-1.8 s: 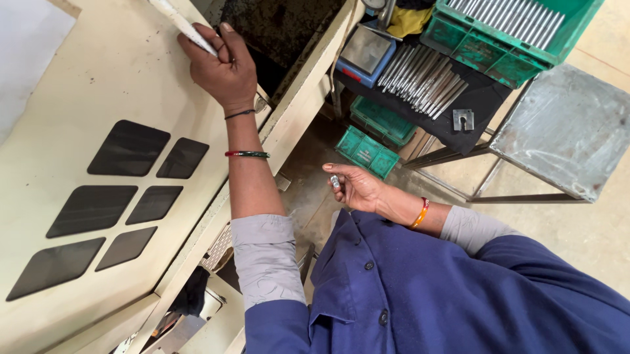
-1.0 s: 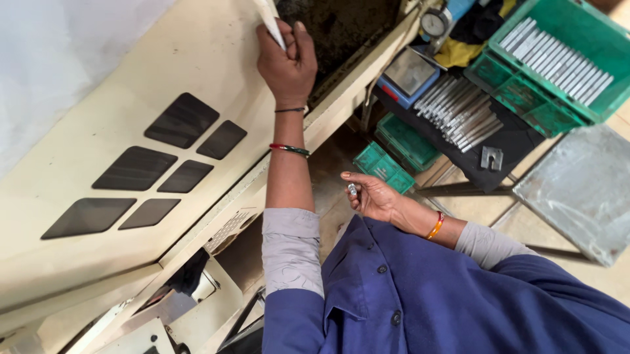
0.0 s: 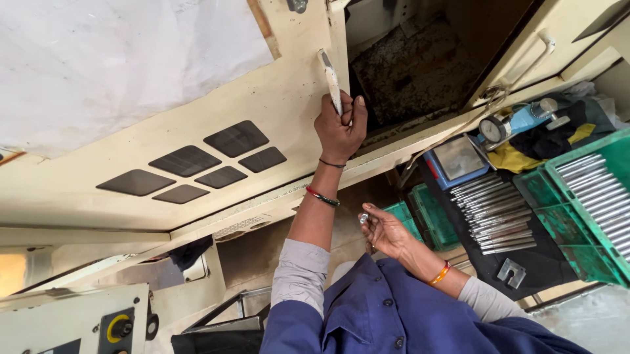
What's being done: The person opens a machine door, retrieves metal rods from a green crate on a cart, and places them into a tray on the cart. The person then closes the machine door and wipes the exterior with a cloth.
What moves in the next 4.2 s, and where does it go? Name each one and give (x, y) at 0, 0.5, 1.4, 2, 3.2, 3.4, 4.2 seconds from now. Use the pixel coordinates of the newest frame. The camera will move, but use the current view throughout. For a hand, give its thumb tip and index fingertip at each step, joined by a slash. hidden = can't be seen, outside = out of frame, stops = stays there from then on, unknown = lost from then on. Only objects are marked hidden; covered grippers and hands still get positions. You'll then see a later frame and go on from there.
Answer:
cream sliding machine door: (197, 98) (195, 96) (189, 113) (137, 115) outside outside outside
steel rod: (366, 220) (386, 215) (363, 236) (334, 171) (253, 72) (243, 60) (214, 46)
steel rod: hidden hidden hidden hidden (238, 66) (242, 60) (234, 100)
left hand: (359, 97)/(348, 103) (353, 100)/(341, 104) (365, 91)/(353, 102) (301, 103)/(293, 121) (158, 148)/(167, 167) stops
right hand: (368, 206)/(369, 209) (384, 206)/(383, 205) (378, 221)/(384, 212) (347, 165)/(354, 154) (243, 55)/(255, 52) (252, 55)/(262, 47) (225, 73)/(235, 60)

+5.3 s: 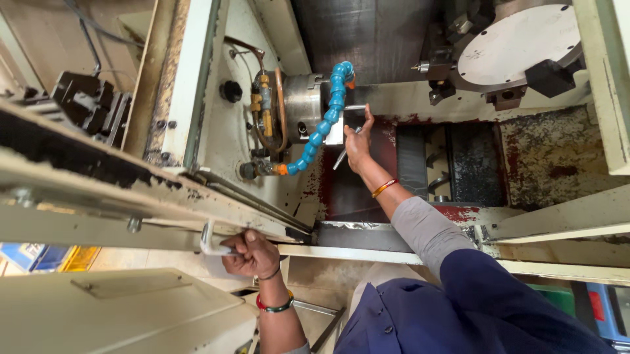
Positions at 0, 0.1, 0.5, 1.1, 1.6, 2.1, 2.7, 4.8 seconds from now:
cream sliding machine door: (108, 202) (99, 197) (162, 164) (189, 221) (201, 210) (255, 199) (381, 191) hidden
steel rod: (354, 107) (352, 104) (334, 99) hidden hidden hidden hidden hidden
steel rod: (344, 154) (345, 155) (306, 235) (203, 346) (236, 340) (459, 297) outside outside
left hand: (246, 233)/(244, 249) (242, 226)/(242, 241) (229, 190)/(230, 201) (205, 188)/(214, 200) (250, 200)/(250, 203) (356, 213)/(346, 234) (528, 238)/(508, 246) unknown
right hand: (345, 127)/(367, 104) (345, 128)/(366, 105) (301, 235)/(296, 229) outside (281, 338)/(267, 327) (475, 280)/(465, 275) outside (616, 323)/outside

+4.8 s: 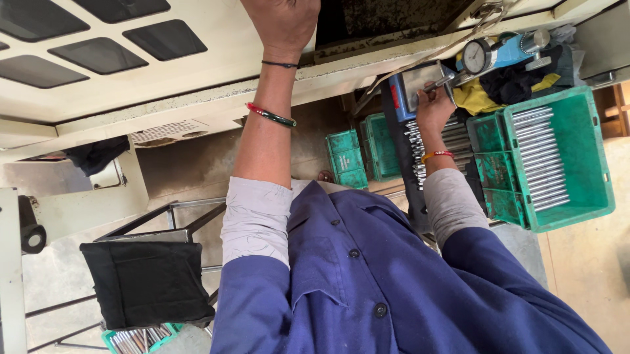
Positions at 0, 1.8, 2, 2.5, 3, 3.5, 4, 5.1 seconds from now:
cream sliding machine door: hidden (145, 23) outside outside outside outside outside outside
steel rod: (438, 84) (448, 84) (461, 86) (575, 139) (544, 132) (542, 130) (535, 125) hidden
dark wiping cloth: (520, 79) (520, 79) (520, 79) (520, 79) (520, 79) (520, 79) (520, 79) (363, 171)
right hand: (421, 92)/(428, 88) (431, 86)/(444, 80) (450, 90)/(455, 89) (572, 130)/(571, 132) (533, 126)/(530, 132) (528, 128)/(526, 134) (531, 123)/(541, 128) (392, 145)/(371, 144)

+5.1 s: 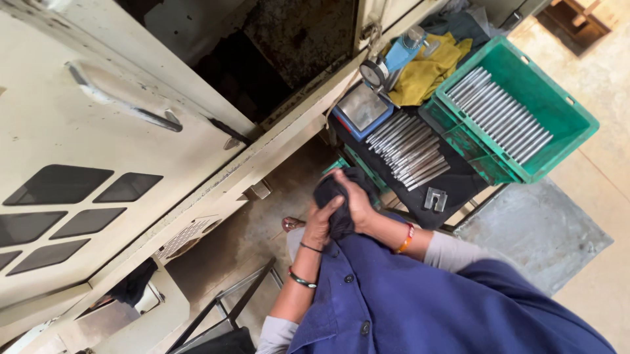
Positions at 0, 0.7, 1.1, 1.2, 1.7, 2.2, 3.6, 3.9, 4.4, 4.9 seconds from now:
dark wiping cloth: (342, 200) (286, 211) (293, 192) (300, 192) (322, 161) (282, 224) (299, 209) (291, 211) (254, 214) (319, 201)
left hand: (339, 196)/(330, 173) (265, 204)/(290, 203) (311, 222)/(329, 210) (312, 224)/(329, 207) (209, 247)/(265, 188) (242, 215)/(255, 180) (272, 195)/(276, 196) (259, 195)/(276, 197) (213, 217)/(219, 198) (313, 211)/(312, 204)
right hand: (343, 171)/(329, 178) (291, 229)/(286, 206) (292, 203)/(290, 185) (297, 195)/(293, 184) (324, 149)/(307, 152) (276, 240)/(260, 205) (289, 215)/(282, 209) (280, 226)/(270, 216) (291, 241)/(258, 199) (288, 208)/(261, 181)

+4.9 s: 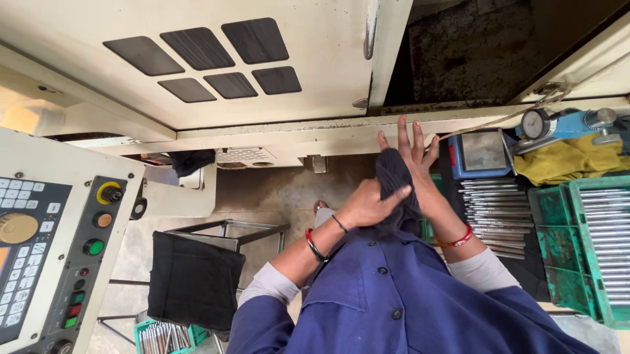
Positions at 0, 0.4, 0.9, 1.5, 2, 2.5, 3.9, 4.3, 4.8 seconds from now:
dark wiping cloth: (396, 192) (385, 193) (339, 150) (383, 193) (372, 179) (341, 168) (365, 170) (375, 165) (395, 201)
left hand: (407, 192)/(403, 187) (394, 182)/(392, 179) (328, 126)/(342, 125) (397, 184)/(401, 176) (379, 164)/(382, 162) (330, 140)/(339, 141) (371, 172)/(365, 164) (393, 204)/(397, 196) (399, 251)/(386, 234)
right hand: (379, 175)/(380, 135) (370, 192)/(376, 130) (370, 247)/(367, 199) (395, 259)/(364, 185) (379, 249)/(368, 201) (369, 262)/(376, 222) (359, 205)/(384, 208) (382, 179)/(389, 141) (400, 183)/(405, 180)

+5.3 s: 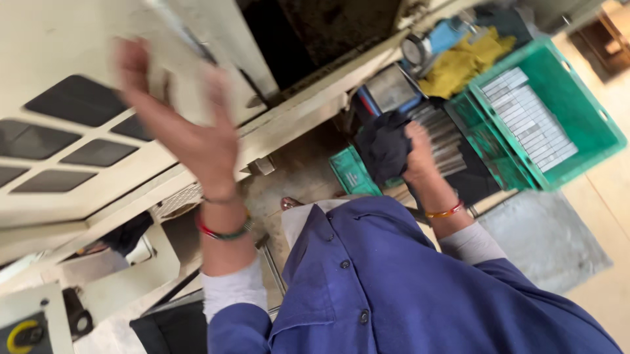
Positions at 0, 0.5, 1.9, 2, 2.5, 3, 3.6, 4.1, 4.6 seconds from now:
cream sliding machine door: (84, 54) (161, 69) (148, 59) (145, 59) (128, 55) (106, 45) (106, 44) (102, 50) (99, 49)
dark wiping cloth: (384, 146) (515, 166) (488, 175) (488, 173) (489, 176) (483, 180) stops
steel rod: hidden hidden hidden hidden (440, 170) (440, 170) (436, 174) (434, 180) (435, 189)
left hand: (222, 77)/(149, 57) (170, 4)/outside outside/(190, 5) outside/(191, 11) outside/(195, 13) outside/(188, 4) outside/(188, 1) outside outside/(189, 15)
right hand: (405, 122)/(388, 120) (535, 160)/(540, 166) (483, 170)/(500, 176) (487, 169)/(500, 179) (478, 170)/(514, 184) (421, 181)/(468, 153) (449, 155)/(465, 151) (423, 148)/(457, 135) (433, 134)/(458, 136)

